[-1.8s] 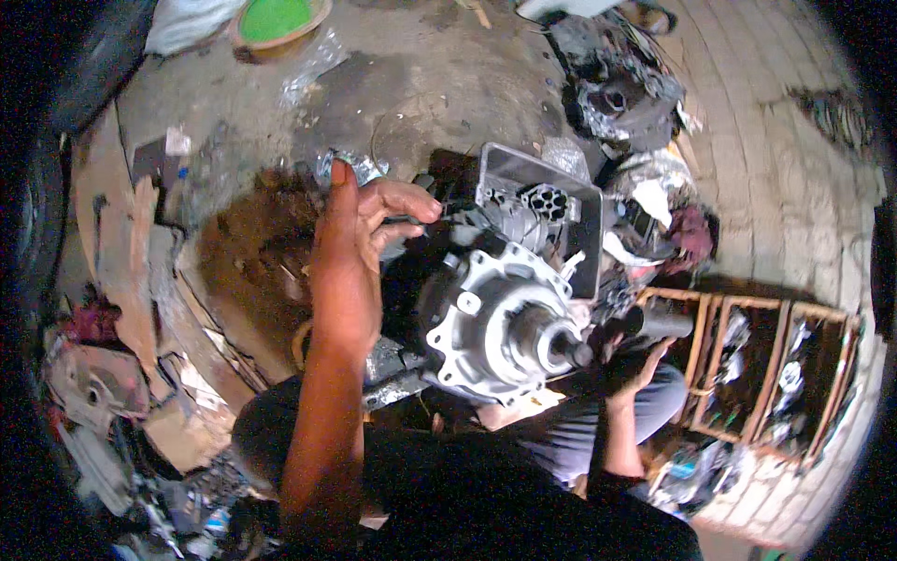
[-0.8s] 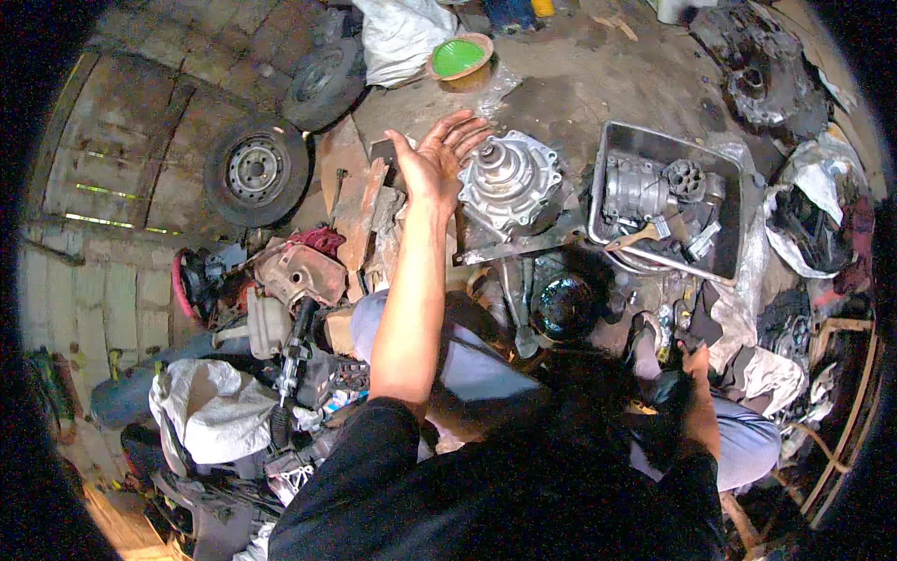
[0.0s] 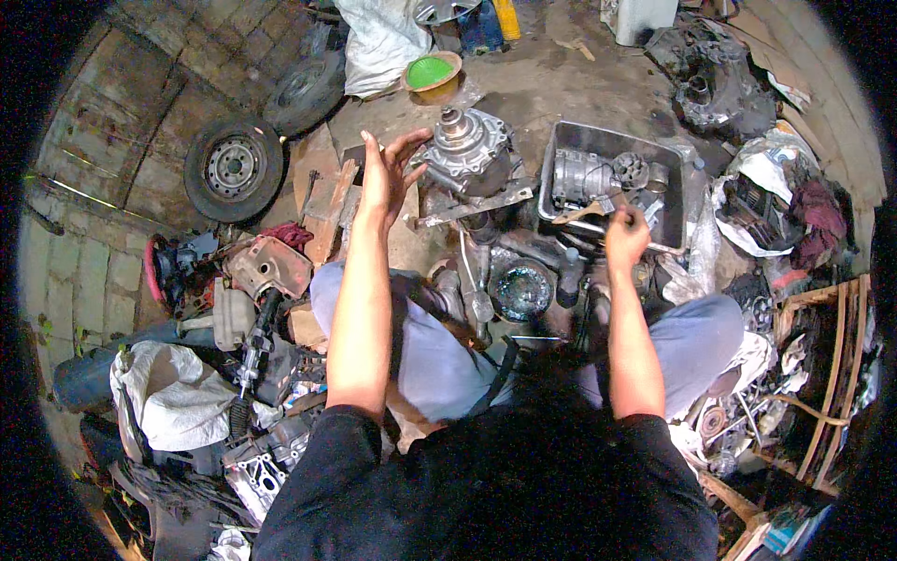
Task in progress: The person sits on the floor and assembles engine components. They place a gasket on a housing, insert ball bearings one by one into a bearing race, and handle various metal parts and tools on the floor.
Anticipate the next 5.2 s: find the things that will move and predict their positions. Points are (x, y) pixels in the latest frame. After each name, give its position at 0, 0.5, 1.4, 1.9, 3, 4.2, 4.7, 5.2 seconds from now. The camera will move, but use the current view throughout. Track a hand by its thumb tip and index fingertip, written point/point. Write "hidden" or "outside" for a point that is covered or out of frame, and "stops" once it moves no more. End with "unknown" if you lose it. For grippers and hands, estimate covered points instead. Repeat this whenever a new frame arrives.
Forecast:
silver housing cover with shaft: (462, 143) (462, 143) (469, 147) (465, 143) (480, 148) stops
left hand: (361, 131)/(425, 131) (370, 143)/(411, 140) (521, 201)/(449, 163) (512, 204)/(457, 162) (512, 203)/(454, 164) (508, 184)/(450, 159) (506, 188)/(450, 159) (511, 197)/(457, 169)
right hand: (618, 208)/(621, 208) (548, 150)/(544, 149) (465, 84)/(476, 86) (460, 73)/(469, 89) (469, 129)/(486, 110) (474, 142)/(460, 128) (471, 129)/(478, 121) (469, 136)/(464, 131)

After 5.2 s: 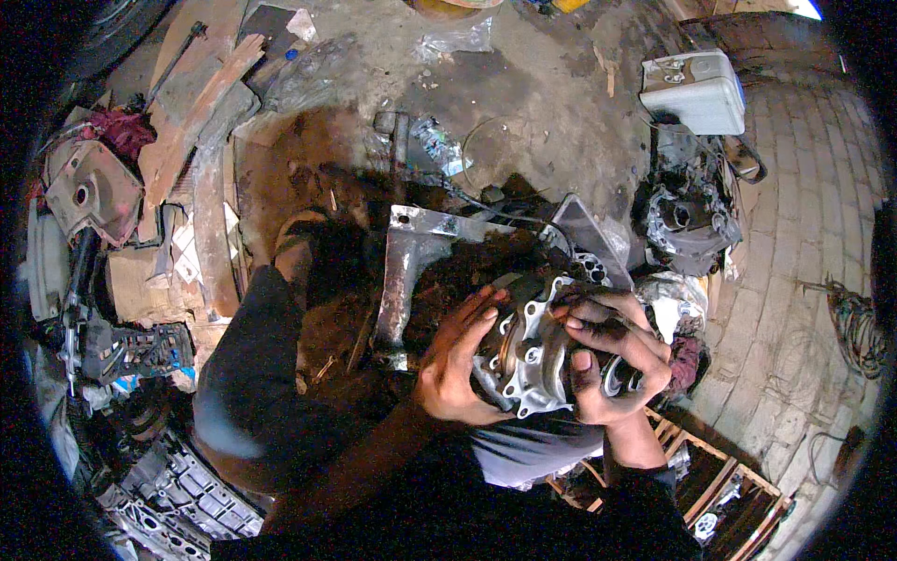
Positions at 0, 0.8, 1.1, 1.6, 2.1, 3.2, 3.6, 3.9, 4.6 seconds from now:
silver housing cover with shaft: (558, 351) (576, 369) (583, 370) (580, 368) (571, 361) (559, 354) stops
left hand: (530, 387)/(487, 312) (516, 369)/(516, 342) (514, 374)/(518, 354) (514, 373)/(517, 347) (508, 368)/(509, 331) (499, 362)/(497, 336) (500, 361)/(498, 334) (514, 382)/(496, 334) (528, 402)/(495, 334)
right hand: (572, 347)/(570, 328) (595, 389)/(598, 372) (600, 398)/(603, 383) (603, 390)/(604, 373) (611, 367)/(618, 347) (602, 343)/(599, 339) (598, 337)/(595, 332) (574, 355)/(592, 325) (625, 341)/(664, 314)

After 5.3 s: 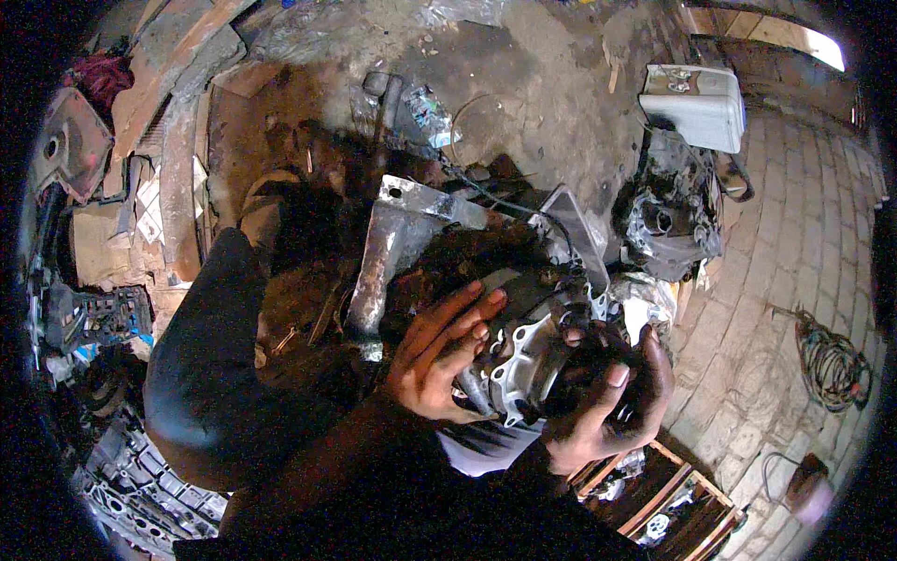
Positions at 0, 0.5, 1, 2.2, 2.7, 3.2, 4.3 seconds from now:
silver housing cover with shaft: (549, 365) (550, 358) (540, 358) (535, 348) (528, 353) (540, 355) (629, 427)
left hand: (497, 406)/(485, 328) (497, 414)/(489, 323) (453, 331)/(461, 319) (456, 320)/(456, 318) (492, 334)/(461, 313) (491, 333)/(463, 321) (486, 354)/(466, 320)
right hand: (617, 363)/(643, 326) (617, 334)/(644, 302) (586, 326)/(614, 279) (585, 316)/(644, 294) (613, 325)/(620, 277) (629, 319)/(601, 298) (800, 430)/(733, 424)

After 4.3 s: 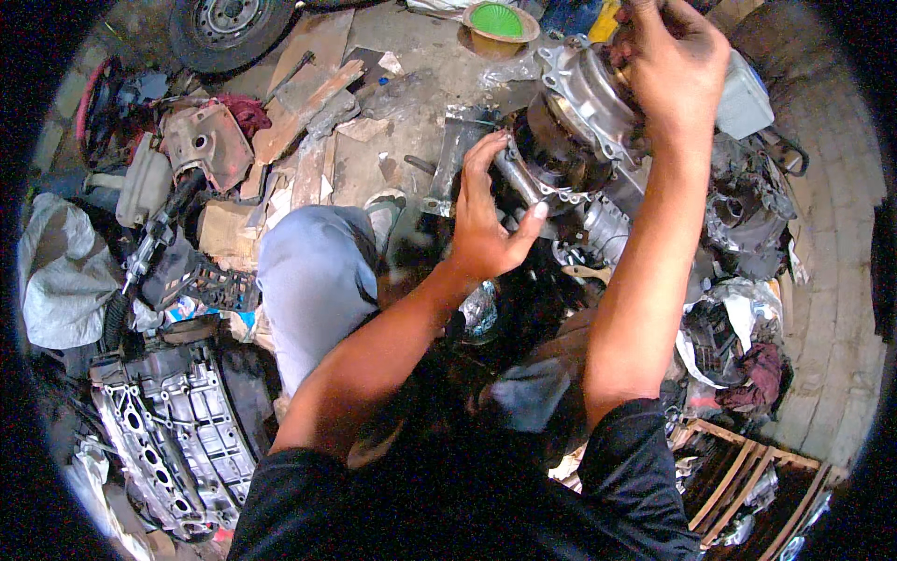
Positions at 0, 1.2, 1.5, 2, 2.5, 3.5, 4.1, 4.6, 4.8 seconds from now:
silver housing cover with shaft: (596, 95) (688, 189) (694, 210) (692, 222) (693, 249) (656, 274) (643, 285) stops
left hand: (536, 202)/(497, 137) (474, 168)/(470, 142) (478, 159)/(478, 135) (615, 249)/(622, 216) (659, 282)/(657, 215) (579, 367)/(580, 344) (517, 386)/(521, 363) (509, 384)/(516, 364) (519, 391)/(533, 370)
right hand: outside/(629, 24) (748, 82)/(730, 112) (756, 125)/(731, 144) (760, 154)/(735, 167) (756, 185)/(735, 203) (700, 245)/(688, 261) (677, 263)/(669, 279) (662, 265)/(665, 268) (660, 262)/(669, 262)

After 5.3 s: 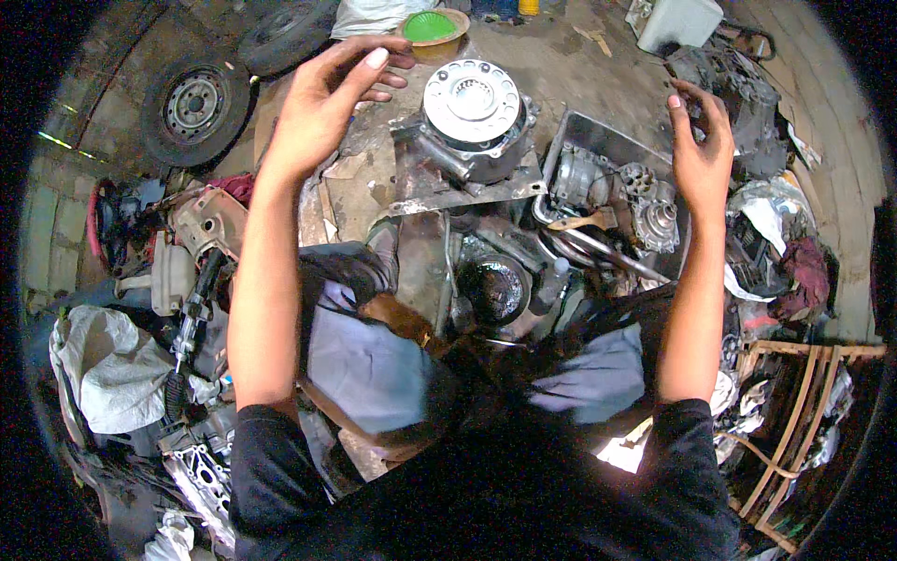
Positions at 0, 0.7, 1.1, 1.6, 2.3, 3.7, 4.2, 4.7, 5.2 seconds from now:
dark cordless impact driver: hidden hidden hidden hidden hidden (581, 287) (529, 328) (548, 313) (566, 297)
left hand: (383, 56)/(404, 46) (443, 134)/(433, 70) (455, 172)/(444, 79) (448, 153)/(444, 73) (440, 149)/(448, 66) (514, 290)/(517, 288) (487, 325)/(484, 320) (458, 285)/(467, 294) (453, 277)/(482, 275)
right hand: (671, 101)/(679, 86) (540, 117)/(541, 75) (518, 176)/(518, 85) (521, 170)/(520, 84) (515, 131)/(503, 68) (573, 312)/(571, 304) (537, 349)/(534, 334) (528, 327)/(537, 330) (535, 319)/(553, 335)

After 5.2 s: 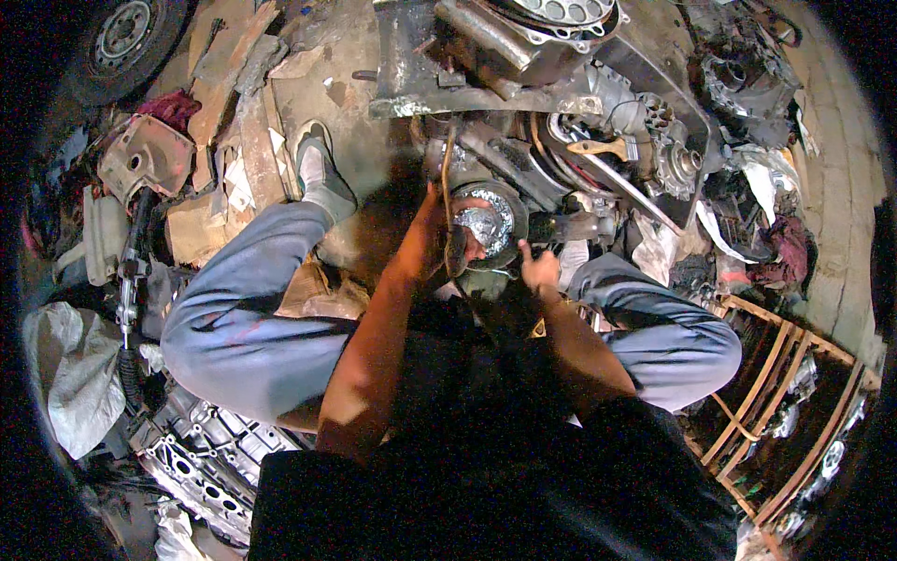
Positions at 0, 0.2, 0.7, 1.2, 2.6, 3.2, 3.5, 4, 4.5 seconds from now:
left hand: (444, 200)/(477, 196) (420, 183)/(455, 201) (415, 192)/(438, 204) (403, 203)/(421, 219) (450, 227)/(468, 230) (484, 216)/(489, 215) (470, 221)/(465, 210) (449, 212)/(458, 213) (434, 216)/(464, 225)
right hand: (519, 243)/(536, 260) (530, 237)/(533, 240) (490, 243)/(492, 245) (484, 246)/(482, 245) (489, 224)/(487, 220) (532, 195)/(526, 196) (531, 224)/(532, 215) (496, 225)/(502, 228) (492, 228)/(505, 230)

